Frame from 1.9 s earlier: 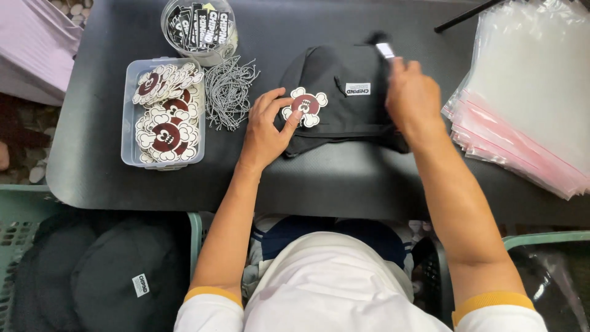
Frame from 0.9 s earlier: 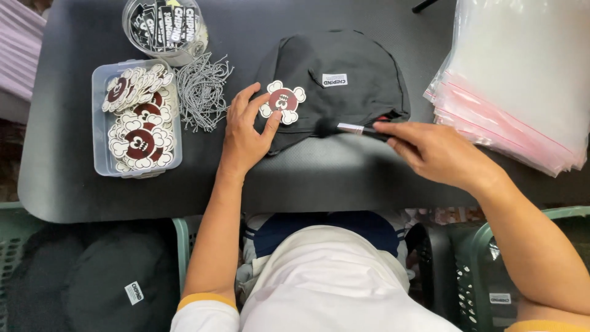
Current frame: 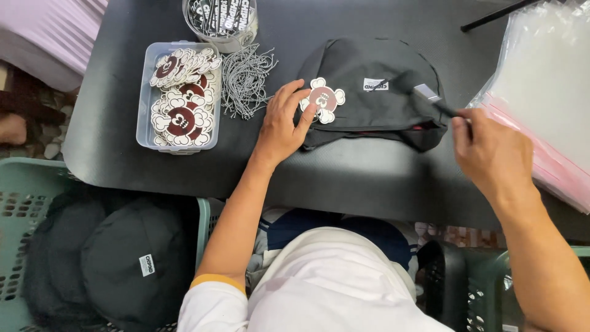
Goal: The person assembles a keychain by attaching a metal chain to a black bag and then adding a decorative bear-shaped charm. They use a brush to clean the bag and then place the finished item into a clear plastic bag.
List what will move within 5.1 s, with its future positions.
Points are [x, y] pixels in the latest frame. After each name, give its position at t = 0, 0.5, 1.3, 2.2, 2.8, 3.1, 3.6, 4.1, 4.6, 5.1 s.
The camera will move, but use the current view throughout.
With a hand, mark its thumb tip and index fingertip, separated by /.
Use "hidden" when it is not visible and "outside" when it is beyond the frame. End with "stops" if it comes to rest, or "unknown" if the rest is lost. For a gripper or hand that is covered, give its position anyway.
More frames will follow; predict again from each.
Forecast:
black fabric bag with skull tag: [371, 94] [371, 94] [399, 74] [365, 116] [364, 118] [367, 113] [448, 13] [382, 127] [378, 124] [378, 124]
black makeup brush: [431, 96] [464, 102] [547, 38] [464, 71] [427, 75] [437, 104] [509, 53] [461, 65] [429, 85] [454, 72]
left hand: [313, 108]/[310, 93] [348, 145]/[349, 119] [347, 112]/[361, 100] [333, 119]/[313, 122] [334, 120]/[328, 122] [339, 114]/[347, 108] [374, 58]/[406, 49] [341, 96]/[354, 99] [323, 90]/[338, 87] [319, 91]/[335, 86]
right hand: [451, 128]/[453, 124] [475, 140]/[486, 149] [502, 61]/[506, 84] [461, 91]/[462, 84] [414, 75]/[425, 82] [449, 93]/[441, 101] [544, 60]/[527, 54] [494, 66]/[481, 61] [441, 87]/[429, 97] [451, 97]/[451, 81]

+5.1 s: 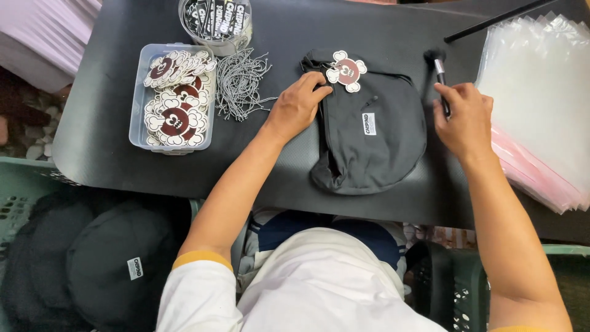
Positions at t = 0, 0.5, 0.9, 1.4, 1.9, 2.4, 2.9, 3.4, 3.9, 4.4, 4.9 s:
black makeup brush: [440, 78] [434, 72] [436, 70] [452, 78] stops
black and white logo sticker: hidden hidden hidden hidden hidden [257, 3] [376, 116] [372, 130] stops
clear zip plastic bag: [539, 109] [539, 109] [539, 109] [539, 109] [539, 109] [539, 109] [539, 109] [539, 109] [557, 107] [581, 96] [480, 119]
left hand: [313, 94]/[328, 89] [314, 95]/[326, 92] [312, 92]/[324, 86] [227, 18]/[215, 13] [214, 29]/[213, 21] [261, 13]/[253, 12] [399, 171]/[379, 147] [355, 184]/[363, 201] [356, 195]/[358, 209] [391, 183]/[382, 180] [399, 143]/[400, 119]
right hand: [438, 102]/[437, 87] [425, 107]/[429, 90] [422, 98]/[429, 88] [427, 96]/[430, 88] [427, 95]/[429, 89] [427, 96]/[429, 92] [431, 96]/[434, 81] [481, 127]/[490, 111] [492, 115]/[493, 118] outside [409, 150]/[408, 136]

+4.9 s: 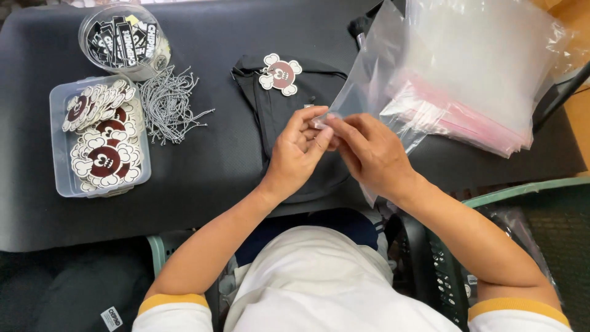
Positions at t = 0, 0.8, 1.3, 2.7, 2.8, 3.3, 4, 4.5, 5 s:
black fabric bag with skull tag: [290, 109] [290, 109] [290, 109] [290, 109] [290, 109] [290, 109] [301, 132] [304, 152] [304, 159]
clear zip plastic bag: [383, 92] [335, 89] [332, 88] [293, 13] [278, 21] [266, 26] [269, 25] [265, 35] [262, 36]
left hand: [328, 131]/[324, 106] [297, 144]/[284, 128] [285, 136]/[275, 137] [217, 27]/[215, 21] [219, 35]/[217, 32] [238, 54]/[233, 38] [237, 62]/[235, 37] [244, 81]/[247, 59] [245, 76]/[244, 68]
right hand: [340, 135]/[334, 121] [355, 139]/[362, 136] [345, 141]/[358, 138] [353, 2]/[362, 5] [334, 15]/[334, 3] [302, 48]/[302, 28] [302, 77]/[303, 66] [328, 97]/[323, 88] [321, 100]/[315, 93]

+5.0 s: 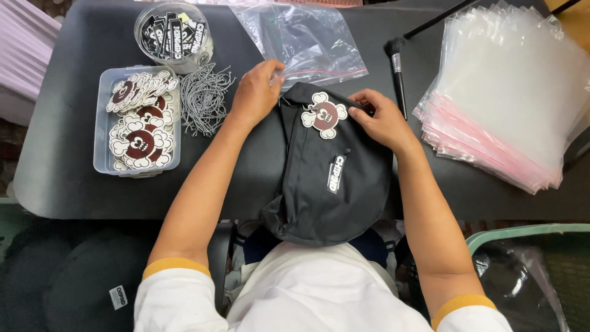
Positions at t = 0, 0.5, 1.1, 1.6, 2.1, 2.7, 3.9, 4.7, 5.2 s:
black fabric bag with skull tag: [332, 166] [331, 161] [319, 150] [321, 148] [325, 149] [324, 144] [319, 142] [321, 136] [320, 134]
clear zip plastic bag: [302, 44] [299, 44] [291, 45] [306, 49] [320, 53] [317, 52] [319, 64] [320, 68] [320, 74]
left hand: [282, 80]/[282, 72] [277, 91]/[286, 81] [274, 90]/[275, 80] [279, 98]/[278, 76] [276, 100]/[274, 73] [275, 101]/[268, 77] [281, 115]/[269, 90] [285, 128]/[270, 101] [280, 126]/[263, 102]
right hand: [353, 111]/[348, 104] [353, 102]/[353, 95] [335, 85]/[344, 67] [351, 86]/[355, 84] [372, 109]/[376, 102] [374, 109]/[382, 94] [368, 114]/[378, 103] [369, 132]/[384, 102] [360, 140]/[389, 111]

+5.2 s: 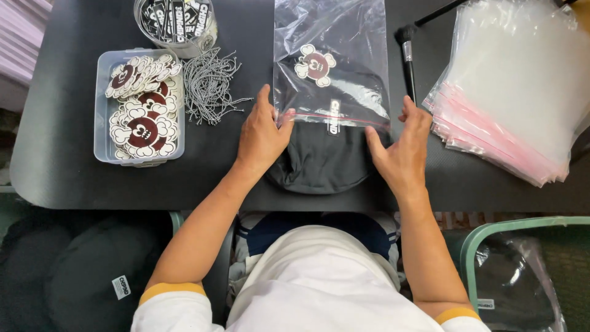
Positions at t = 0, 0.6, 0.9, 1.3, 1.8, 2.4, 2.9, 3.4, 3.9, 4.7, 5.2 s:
black fabric bag with skull tag: [329, 124] [331, 100] [332, 97] [333, 82] [330, 74] [330, 70] [327, 60] [328, 66] [340, 82] [341, 64] [340, 71]
clear zip plastic bag: [330, 61] [327, 55] [326, 51] [327, 47] [326, 48] [326, 48] [323, 46] [325, 54] [336, 72] [338, 72] [337, 77]
left hand: [288, 115]/[271, 90] [279, 120]/[278, 103] [281, 118]/[277, 108] [282, 117]/[279, 108] [284, 110]/[281, 105] [282, 106]/[281, 103] [278, 106]/[275, 105] [279, 118]/[282, 114] [291, 137]/[292, 121] [296, 120]/[301, 121] [279, 126]/[275, 110]
right hand: [370, 131]/[402, 101] [346, 151]/[342, 141] [328, 163]/[317, 147] [339, 135]/[329, 123] [337, 123]/[329, 110] [320, 123]/[312, 112] [316, 110]/[317, 98] [331, 125]/[335, 125] [324, 146]/[339, 118] [365, 134]/[369, 109] [396, 129]/[400, 115]

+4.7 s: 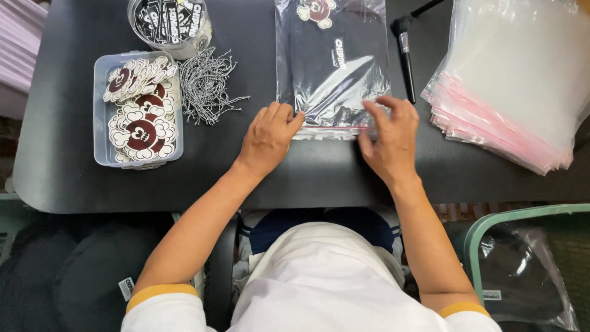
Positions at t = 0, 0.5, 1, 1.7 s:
left hand: [292, 117]/[297, 118] [276, 123]/[271, 107] [274, 130]/[275, 122] [319, 136]/[317, 141]
right hand: [362, 128]/[365, 103] [394, 122]/[397, 108] [389, 132]/[390, 126] [393, 132]/[393, 127]

